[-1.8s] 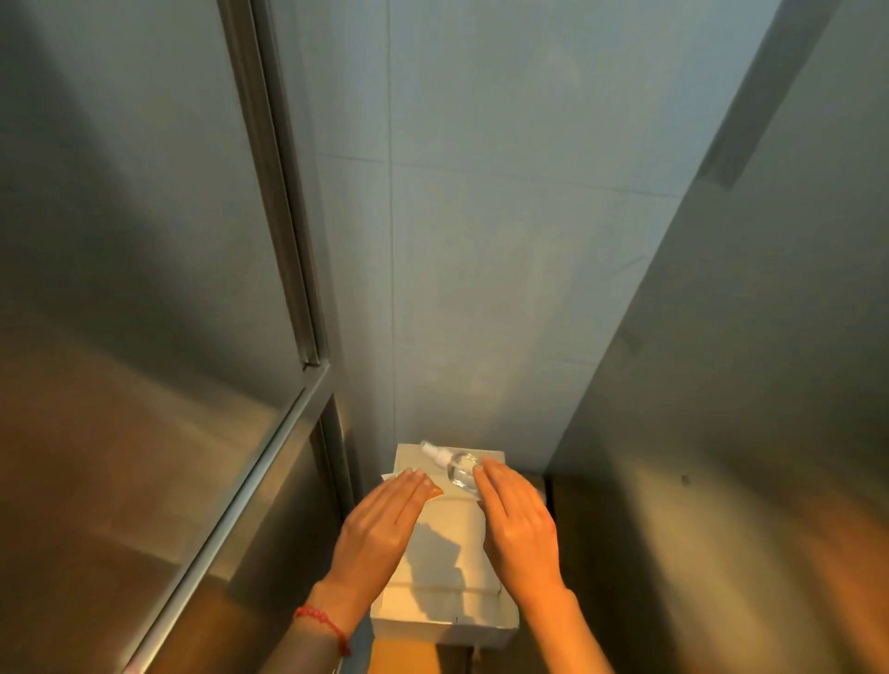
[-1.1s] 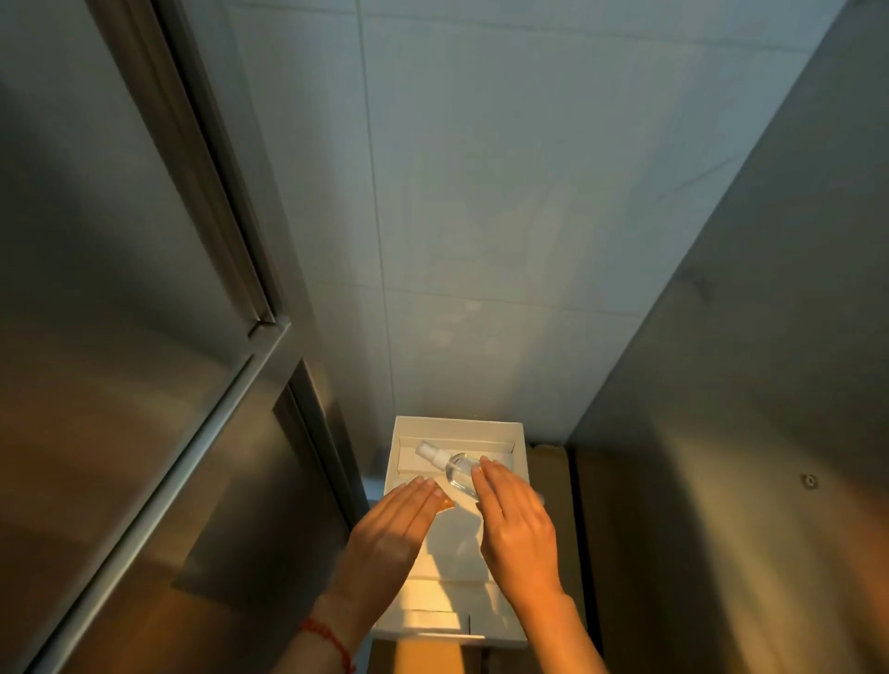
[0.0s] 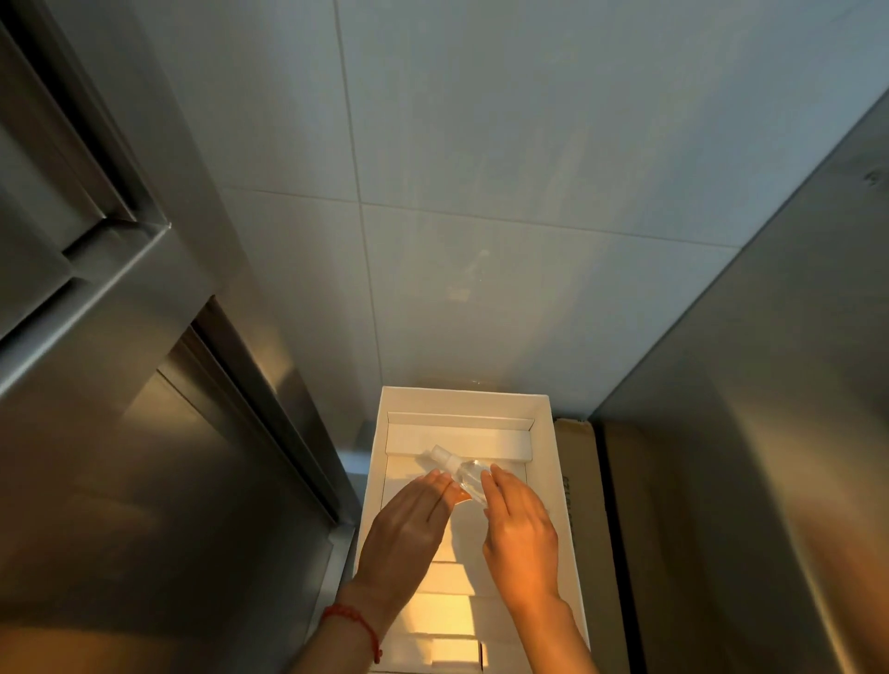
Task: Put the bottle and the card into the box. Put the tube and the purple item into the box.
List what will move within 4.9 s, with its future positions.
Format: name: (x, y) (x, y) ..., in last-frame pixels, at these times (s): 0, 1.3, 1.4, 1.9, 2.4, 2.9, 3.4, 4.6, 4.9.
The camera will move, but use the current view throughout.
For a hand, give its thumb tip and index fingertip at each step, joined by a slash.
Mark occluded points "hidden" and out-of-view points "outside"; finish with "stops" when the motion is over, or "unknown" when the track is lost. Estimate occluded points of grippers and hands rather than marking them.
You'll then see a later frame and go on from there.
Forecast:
white and orange card: (453, 492) (440, 499) (439, 500) (444, 497) hidden hidden hidden (459, 584) (459, 584)
left hand: (454, 543)/(456, 494) (444, 566)/(449, 517) (442, 569)/(447, 518) (450, 557)/(446, 511) (464, 554)/(458, 512) (452, 507)/(445, 451) (452, 593)/(436, 493) unknown
right hand: (489, 552)/(485, 490) (478, 554)/(469, 498) (475, 555)/(469, 498) (466, 551)/(472, 489) (469, 519)/(480, 486) (475, 486)/(484, 441) (499, 580)/(514, 493) unknown

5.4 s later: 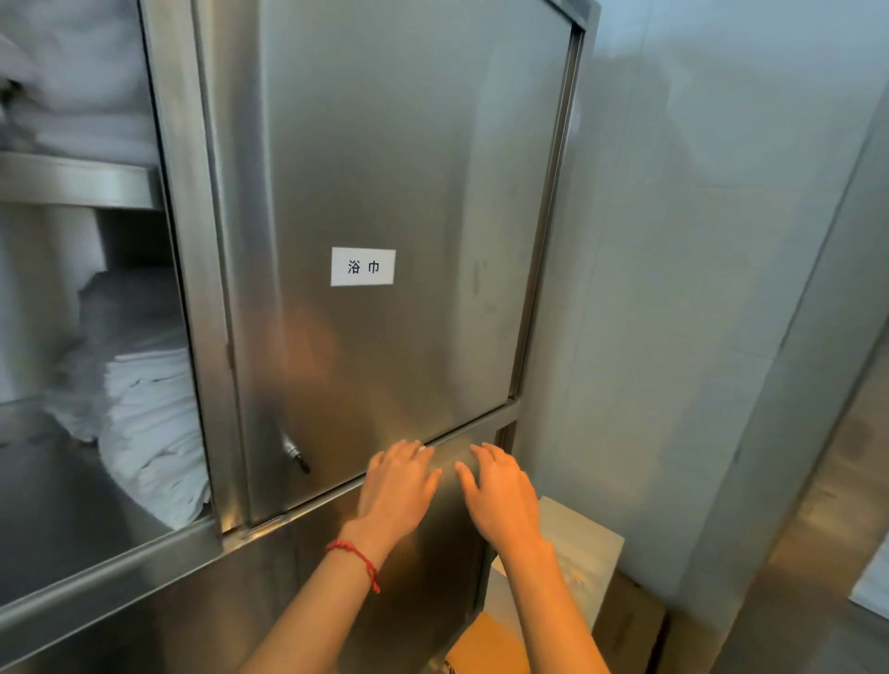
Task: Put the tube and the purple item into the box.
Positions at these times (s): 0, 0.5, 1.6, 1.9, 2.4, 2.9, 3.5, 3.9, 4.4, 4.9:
left hand: (441, 458)/(436, 432) (355, 463)/(354, 430) outside outside outside outside outside outside outside outside
right hand: (458, 457)/(471, 434) (376, 461)/(394, 434) outside/(33, 494) outside outside outside outside outside outside outside

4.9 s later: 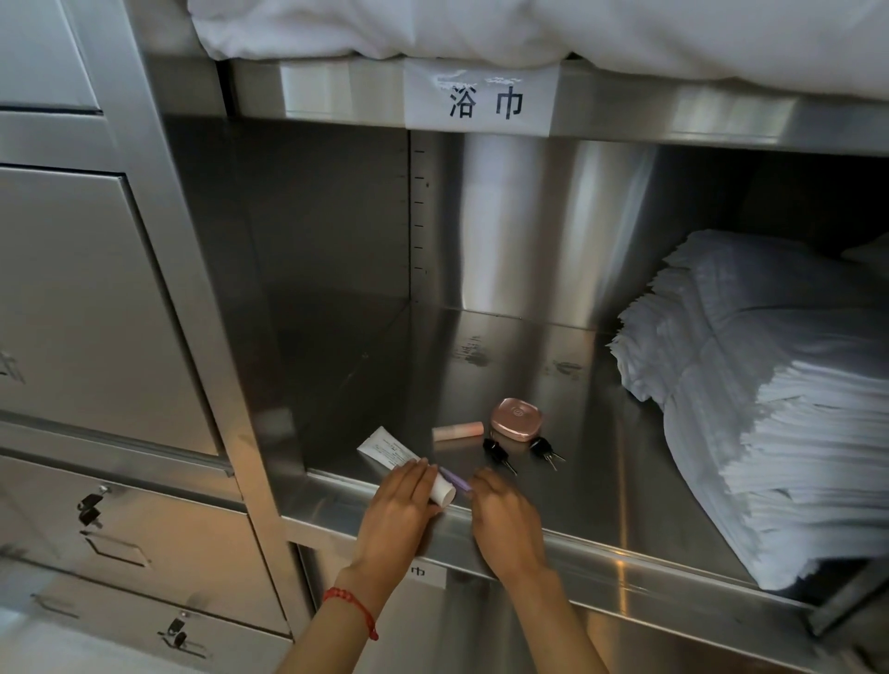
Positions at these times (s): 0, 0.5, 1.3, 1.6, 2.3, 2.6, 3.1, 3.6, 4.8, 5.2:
white tube: (406, 466) (413, 477) (435, 487) (467, 489) (601, 539) (767, 635) outside outside outside outside
purple stick-shaped item: (461, 485) (470, 501) (501, 492) (539, 501) (686, 557) (855, 657) outside outside hidden outside
left hand: (436, 538)/(432, 481) (430, 549)/(436, 493) (448, 550)/(456, 496) (476, 514)/(488, 493) (601, 545)/(624, 537) (750, 626)/(774, 618) outside outside outside outside
right hand: (474, 534)/(466, 502) (473, 558)/(471, 516) (525, 544)/(511, 500) (578, 542)/(550, 509) (702, 613)/(706, 576) outside outside outside unknown

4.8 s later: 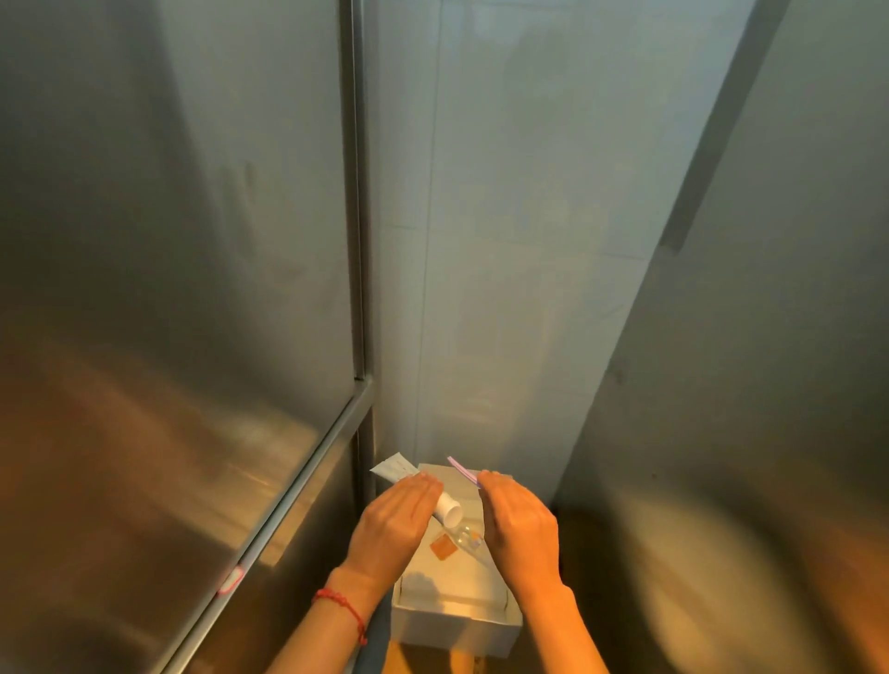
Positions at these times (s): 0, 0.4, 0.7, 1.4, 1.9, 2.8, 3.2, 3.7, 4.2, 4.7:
white tube: (417, 486) (424, 488) (433, 497) (444, 532) (447, 541) (450, 559) (439, 559) (436, 559) (437, 555) (437, 550)
purple stick-shaped item: (468, 474) (470, 476) (473, 483) (473, 518) (470, 529) (468, 545) (468, 546) (463, 558) (462, 562) (477, 562)
left hand: (439, 537)/(438, 490) (442, 533)/(447, 484) (443, 532)/(452, 490) (452, 566)/(463, 517) (454, 570)/(466, 525) (454, 591)/(460, 553) (449, 601)/(455, 562) (440, 619)/(450, 582) (454, 561)/(462, 536) (457, 603)/(455, 567)
right hand: (469, 483)/(473, 478) (480, 484)/(481, 477) (483, 516)/(481, 484) (480, 554)/(477, 520) (472, 560)/(472, 531) (463, 574)/(468, 557) (470, 545)/(469, 533) (468, 556)/(464, 548) (472, 563)/(466, 556) (456, 578)/(463, 557)

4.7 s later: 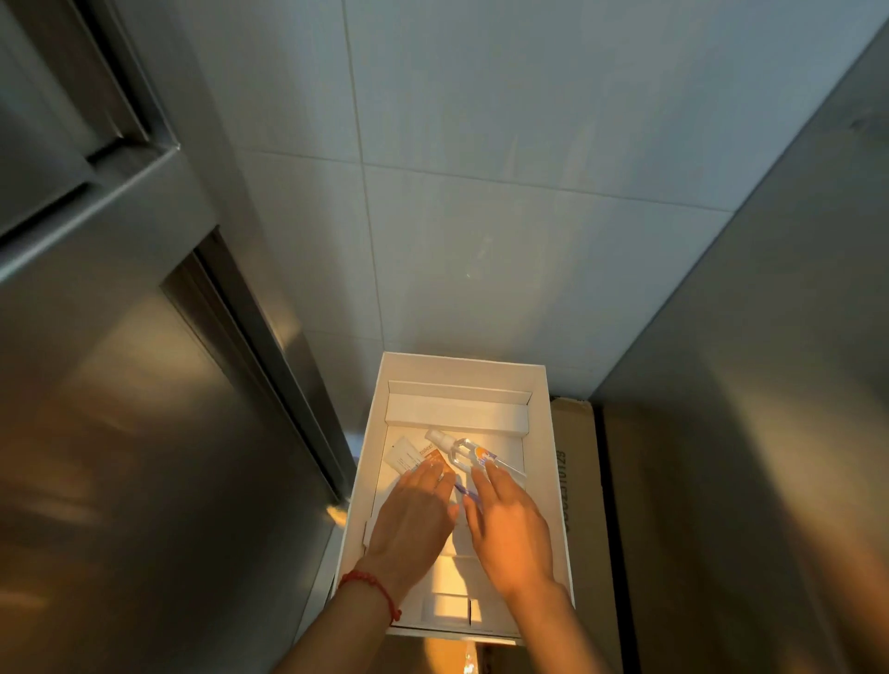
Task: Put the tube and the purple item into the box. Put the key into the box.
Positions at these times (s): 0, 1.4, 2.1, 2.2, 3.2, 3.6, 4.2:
left hand: (455, 570)/(452, 512) outside/(324, 521) unknown
right hand: (453, 533)/(465, 497) (492, 667)/(509, 483) unknown

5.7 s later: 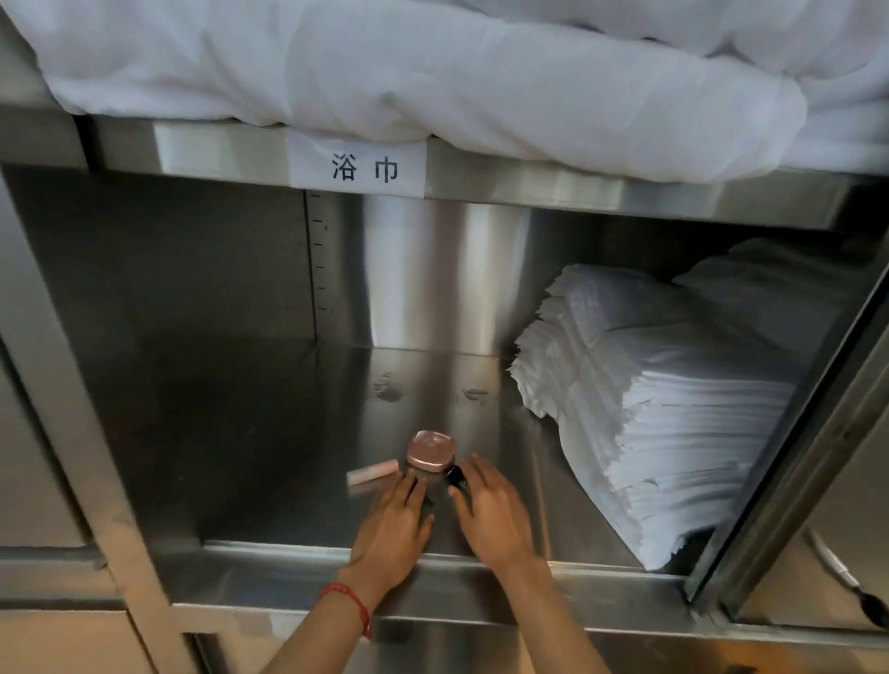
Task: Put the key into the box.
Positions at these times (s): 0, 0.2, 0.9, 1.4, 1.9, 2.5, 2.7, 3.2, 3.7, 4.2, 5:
black-headed keys: (421, 493) (419, 493) (414, 490) (410, 488) (421, 509) (430, 522) (430, 522) (430, 525) (442, 545) (494, 559) (610, 589)
black-headed keys: (456, 477) (456, 477) (453, 488) (450, 497) (459, 524) (457, 542) (458, 545) (464, 543) (465, 536) (477, 530) (636, 581)
left hand: (434, 549)/(425, 496) (432, 511)/(429, 470) (424, 497)/(420, 468) (431, 514)/(426, 477) (429, 622)/(434, 564) (420, 630)/(441, 567) (420, 618)/(441, 565) (419, 616)/(440, 561) (416, 604)/(440, 549) (428, 583)/(453, 537) (581, 589)/(606, 570)
right hand: (453, 479)/(460, 447) (446, 482)/(451, 461) (442, 505)/(440, 480) (445, 532)/(444, 506) (453, 559)/(450, 534) (461, 588)/(453, 551) (464, 590)/(454, 554) (475, 574)/(463, 542) (482, 562)/(467, 531) (498, 540)/(480, 520) (655, 596)/(641, 568)

